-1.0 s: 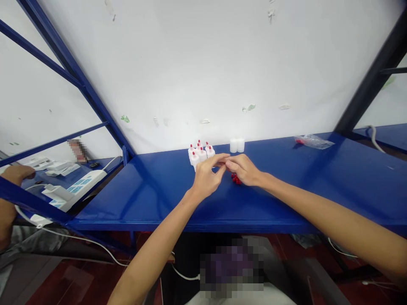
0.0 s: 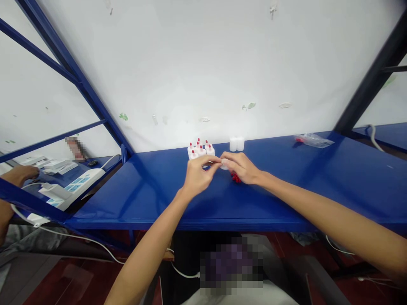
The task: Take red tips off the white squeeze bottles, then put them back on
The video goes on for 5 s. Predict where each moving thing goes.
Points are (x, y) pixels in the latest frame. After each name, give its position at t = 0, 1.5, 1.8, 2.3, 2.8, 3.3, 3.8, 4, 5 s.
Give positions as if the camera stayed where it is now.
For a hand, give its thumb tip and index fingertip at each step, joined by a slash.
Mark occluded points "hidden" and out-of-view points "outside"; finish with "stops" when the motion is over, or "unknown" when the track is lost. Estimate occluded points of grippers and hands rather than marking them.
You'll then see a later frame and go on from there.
white squeeze bottle: (226, 165) hidden hidden (208, 174) (207, 172) (207, 170) (209, 172) hidden hidden
left hand: (220, 164)/(221, 162) (230, 167)/(237, 160) (228, 167)/(235, 162) (215, 157)/(215, 149) (210, 166)/(212, 163) (207, 162)/(209, 159) (213, 160)/(214, 157) (221, 152)/(223, 151) (240, 155)/(239, 148)
right hand: (224, 161)/(224, 167) (229, 164)/(223, 164) (228, 166)/(219, 159) (229, 150)/(226, 159) (235, 155)/(233, 159) (234, 150)/(236, 147) (225, 159)/(225, 155) (223, 157)/(228, 163) (234, 149)/(236, 169)

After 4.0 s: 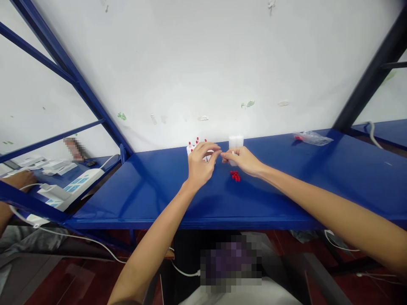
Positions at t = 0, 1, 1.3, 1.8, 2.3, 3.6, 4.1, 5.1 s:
left hand: (220, 151)/(221, 150) (239, 154)/(238, 147) (239, 154)/(235, 148) (238, 156)/(237, 153) (232, 160)/(234, 160) (229, 173)/(232, 169) (229, 169)/(230, 168) (226, 166)/(228, 162)
right hand: (222, 156)/(227, 162) (233, 148)/(235, 167) (233, 151)/(237, 166) (235, 153)/(239, 164) (229, 154)/(222, 153) (232, 149)/(229, 151) (231, 155)/(224, 149) (223, 162)/(221, 164)

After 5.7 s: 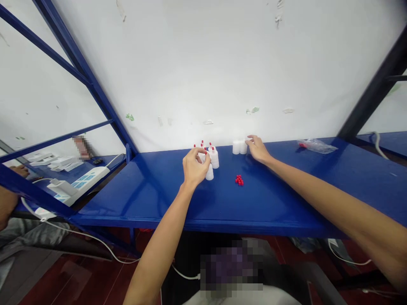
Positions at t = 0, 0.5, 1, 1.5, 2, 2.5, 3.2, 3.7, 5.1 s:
white squeeze bottle: (244, 147) (248, 150) (246, 157) (245, 160) (246, 159) (246, 159) (245, 159) (245, 160) (225, 166)
small red tip: hidden hidden hidden hidden hidden hidden (230, 178) (235, 179) (223, 163)
left hand: (208, 155)/(207, 155) (209, 158)/(208, 154) (230, 175)/(236, 174) (239, 184)/(246, 176) (238, 184)/(244, 181) (237, 183)/(240, 182) (230, 182)/(239, 180) (235, 180)/(240, 178) (228, 166)/(229, 165)
right hand: (247, 141)/(247, 138) (248, 144)/(247, 142) (240, 159)/(241, 161) (237, 160)/(240, 163) (238, 158)/(242, 164) (237, 160)/(240, 164) (237, 160)/(239, 164) (237, 161)/(239, 164) (223, 164)/(230, 172)

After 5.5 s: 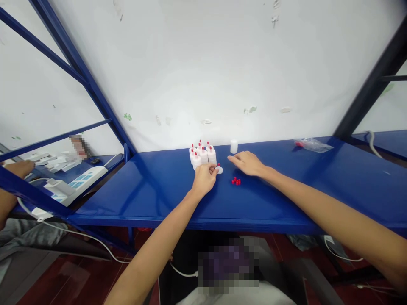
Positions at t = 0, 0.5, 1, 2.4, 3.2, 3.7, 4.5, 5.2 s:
white squeeze bottle: (219, 169) (220, 169) (229, 170) (220, 169) (234, 170) (233, 171) (235, 173) (217, 169)
small red tip: (213, 169) hidden hidden hidden hidden hidden hidden (215, 158)
left hand: (218, 170)/(219, 168) (225, 169)/(229, 163) (226, 168)/(229, 164) (217, 163)/(223, 162) (229, 163)/(234, 152) (230, 163)/(233, 157) (233, 167)/(233, 160) (215, 158)/(215, 157)
right hand: (228, 157)/(239, 167) (222, 166)/(218, 171) (224, 165)/(230, 174) (227, 155)/(235, 163) (226, 163)/(230, 170) (224, 162)/(225, 167) (227, 165)/(223, 165) (233, 161)/(230, 160)

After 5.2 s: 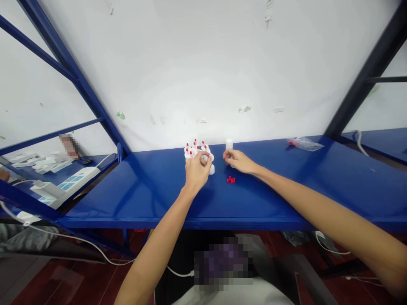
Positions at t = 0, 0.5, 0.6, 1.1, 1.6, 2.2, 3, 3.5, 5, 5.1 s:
white squeeze bottle: hidden (234, 157) (235, 157) (228, 159) (227, 159) (227, 164) hidden hidden hidden hidden
small red tip: hidden hidden hidden (229, 179) (232, 178) hidden hidden hidden (217, 157) (218, 159)
left hand: (210, 157)/(210, 156) (209, 161)/(209, 156) (213, 162)/(213, 153) (228, 182)/(227, 179) (232, 181)/(228, 180) (225, 166)/(222, 166) (225, 168)/(225, 166) (226, 174)/(226, 172) (219, 158)/(215, 157) (220, 159)/(218, 156)
right hand: (228, 160)/(225, 159) (231, 160)/(230, 150) (232, 159)/(232, 150) (227, 163)/(224, 158) (227, 163)/(222, 157) (229, 164)/(226, 167) (222, 163)/(227, 171) (225, 171)/(226, 176) (219, 158)/(217, 161) (220, 157)/(218, 163)

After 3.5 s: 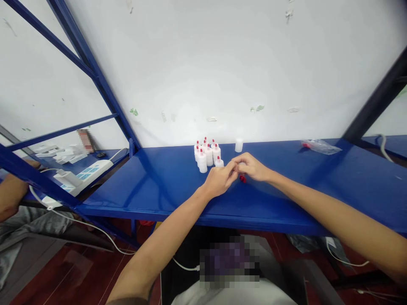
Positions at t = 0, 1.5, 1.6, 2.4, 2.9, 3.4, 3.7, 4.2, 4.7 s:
white squeeze bottle: (239, 146) (239, 146) (239, 146) (239, 146) (239, 146) (241, 152) (243, 156) (245, 160) (246, 157)
small red tip: hidden (227, 155) (229, 157) hidden hidden (216, 149) stops
left hand: (236, 172)/(236, 170) (230, 156)/(226, 155) (230, 157)/(228, 155) (233, 163)/(234, 161) (219, 148)/(219, 148) (236, 166)/(239, 167) (243, 179)/(248, 176) (245, 182)/(252, 182) (245, 180)/(250, 183)
right hand: (235, 169)/(236, 175) (230, 156)/(227, 159) (231, 155)/(228, 162) (232, 160)/(228, 162) (248, 142)/(247, 142) unknown

